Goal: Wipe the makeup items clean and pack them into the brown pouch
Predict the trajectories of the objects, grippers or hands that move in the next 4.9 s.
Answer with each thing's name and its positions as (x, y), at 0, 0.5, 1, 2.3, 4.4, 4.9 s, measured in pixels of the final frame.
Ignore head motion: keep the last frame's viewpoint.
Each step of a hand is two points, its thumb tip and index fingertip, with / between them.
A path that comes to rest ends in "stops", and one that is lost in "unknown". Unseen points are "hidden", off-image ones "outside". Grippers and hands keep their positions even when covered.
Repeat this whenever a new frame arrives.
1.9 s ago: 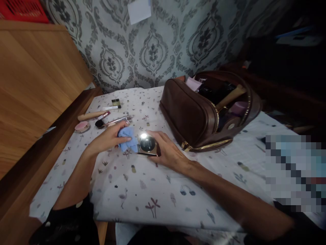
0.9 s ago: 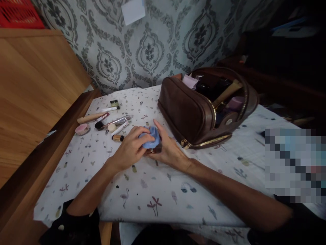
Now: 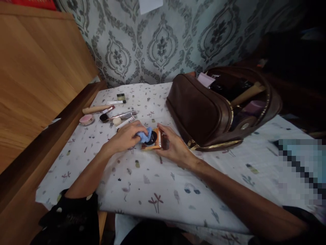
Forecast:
blue cleaning cloth: (145, 135) (140, 145) (149, 138) (143, 151) hidden hidden
square gold compact with black label: (152, 139) (153, 140) (154, 145) (153, 145) hidden hidden
left hand: (136, 138)/(147, 138) (134, 145)/(145, 147) (142, 140)/(154, 138) (142, 153)/(147, 153) unknown
right hand: (154, 148)/(155, 124) (153, 149)/(152, 128) (151, 149)/(156, 144) (157, 142)/(148, 134) unknown

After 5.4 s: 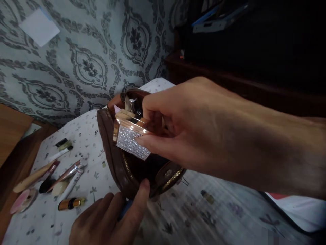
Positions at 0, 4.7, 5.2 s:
blue cleaning cloth: (126, 208) outside (103, 238)
left hand: (126, 206)/(143, 180) (97, 185)/(133, 170) (98, 188)/(134, 170)
right hand: (147, 140)/(164, 144) (150, 149)/(137, 147) (143, 158)/(138, 154)

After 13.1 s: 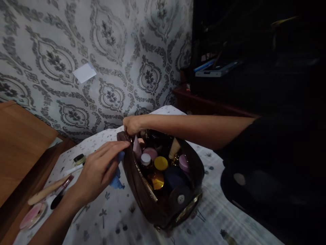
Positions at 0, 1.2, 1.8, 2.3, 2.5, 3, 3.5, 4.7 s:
blue cleaning cloth: (117, 174) (113, 199) outside (98, 242) (86, 237) (61, 226) (60, 217) outside
pink lip gloss tube: (65, 184) (65, 184) (65, 184) (65, 184) (65, 184) (65, 184) (61, 188) (96, 215)
left hand: (115, 155)/(129, 145) (120, 168)/(132, 155) (109, 222)/(112, 216) (97, 216)/(101, 211) (80, 210)/(86, 203) (46, 220)/(53, 197) (39, 215)/(46, 204) (71, 234)/(79, 222)
right hand: (132, 134)/(129, 137) (141, 148)/(133, 143) (101, 218)/(95, 218) (82, 230)/(82, 222) (91, 220)/(94, 212) (93, 224)/(94, 218) (93, 225)/(94, 221) (90, 223)/(97, 214)

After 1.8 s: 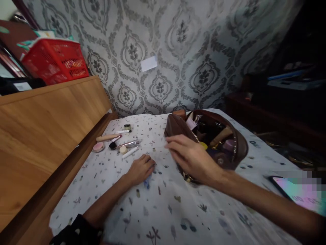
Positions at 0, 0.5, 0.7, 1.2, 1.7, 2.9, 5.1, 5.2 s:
blue cleaning cloth: (147, 182) (141, 175) (135, 169) (114, 160) (114, 155) (129, 171) (148, 161) (149, 158)
pink lip gloss tube: (116, 138) (116, 138) (116, 138) (116, 138) (115, 140) (142, 160) (149, 158) (150, 158)
left hand: (153, 166)/(154, 165) (142, 162)/(144, 161) (133, 153)/(136, 152) (108, 152)/(112, 142) (105, 148)/(108, 144) (136, 158)/(137, 157) (149, 144)/(149, 148) (151, 143)/(150, 147)
right hand: (172, 148)/(164, 149) (141, 160)/(139, 157) (144, 159)/(143, 157) (144, 162)/(142, 161) (143, 163)/(142, 162) (145, 159)/(146, 159) (152, 161)/(154, 153) (152, 161)/(155, 150)

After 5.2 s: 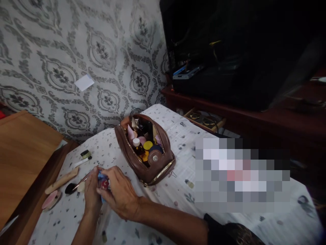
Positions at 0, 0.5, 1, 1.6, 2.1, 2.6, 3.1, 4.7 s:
blue cleaning cloth: (102, 186) (109, 183) (138, 161) hidden hidden hidden hidden hidden
pink lip gloss tube: (104, 184) (120, 188) (175, 137) (144, 121) (124, 123) hidden hidden hidden
left hand: (97, 168)/(103, 171) (107, 164)/(113, 162) (146, 176)/(152, 163) (134, 166)/(141, 156) (124, 168)/(134, 157) (124, 170)/(135, 157) (125, 169)/(135, 156) (127, 172)/(134, 159)
right hand: (98, 191)/(100, 175) (115, 197)/(112, 187) (170, 135)/(172, 126) (136, 119)/(142, 116) (122, 123)/(119, 121) (127, 133)/(123, 131) unknown

